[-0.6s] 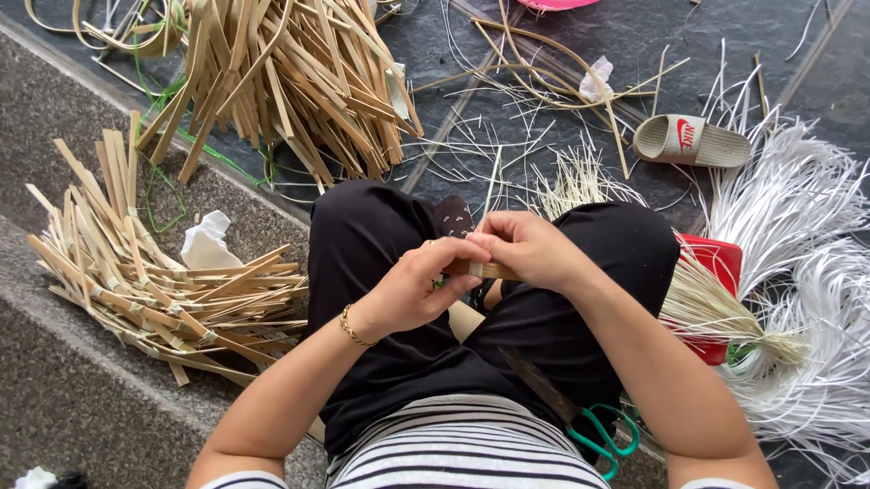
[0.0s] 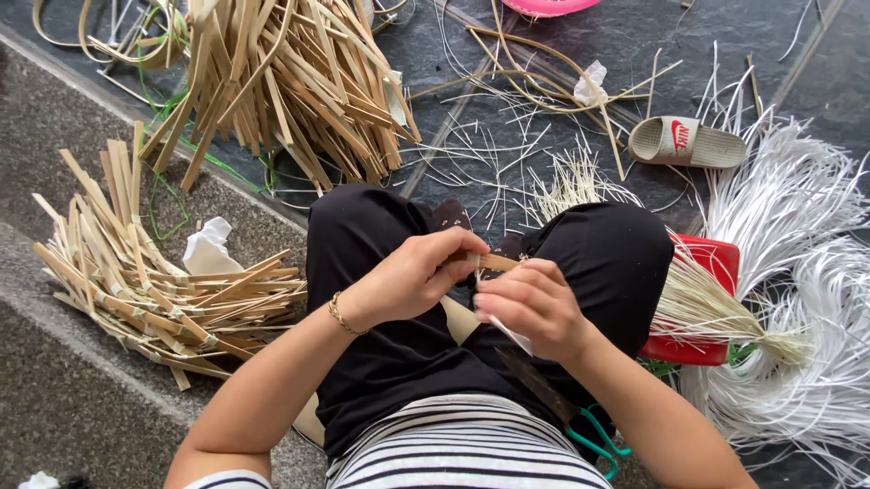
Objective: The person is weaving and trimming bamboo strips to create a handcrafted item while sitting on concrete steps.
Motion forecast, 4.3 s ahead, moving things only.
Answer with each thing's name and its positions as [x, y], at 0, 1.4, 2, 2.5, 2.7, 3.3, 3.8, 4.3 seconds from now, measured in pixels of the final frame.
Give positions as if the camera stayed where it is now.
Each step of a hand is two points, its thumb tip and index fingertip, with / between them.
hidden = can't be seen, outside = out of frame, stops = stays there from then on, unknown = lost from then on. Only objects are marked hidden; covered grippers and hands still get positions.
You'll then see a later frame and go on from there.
long flat bamboo strip bundle: [492, 262] [427, 231] [437, 239] stops
thin white binding strand: [506, 330] [466, 202] [474, 194] [475, 192] [476, 191] [482, 186] [473, 204] [465, 220]
left hand: [474, 266]/[483, 251] [427, 199]/[439, 213] [432, 205]/[455, 218] [439, 204]/[456, 221] [438, 204]/[457, 220] [441, 204]/[458, 221] [443, 204]/[458, 222] [437, 207]/[451, 222]
right hand: [479, 310]/[479, 300] [493, 206]/[492, 200] [482, 201]/[489, 194] [476, 202]/[483, 196] [474, 204]/[483, 196] [479, 204]/[489, 196] [472, 213]/[475, 187] [468, 222]/[472, 221]

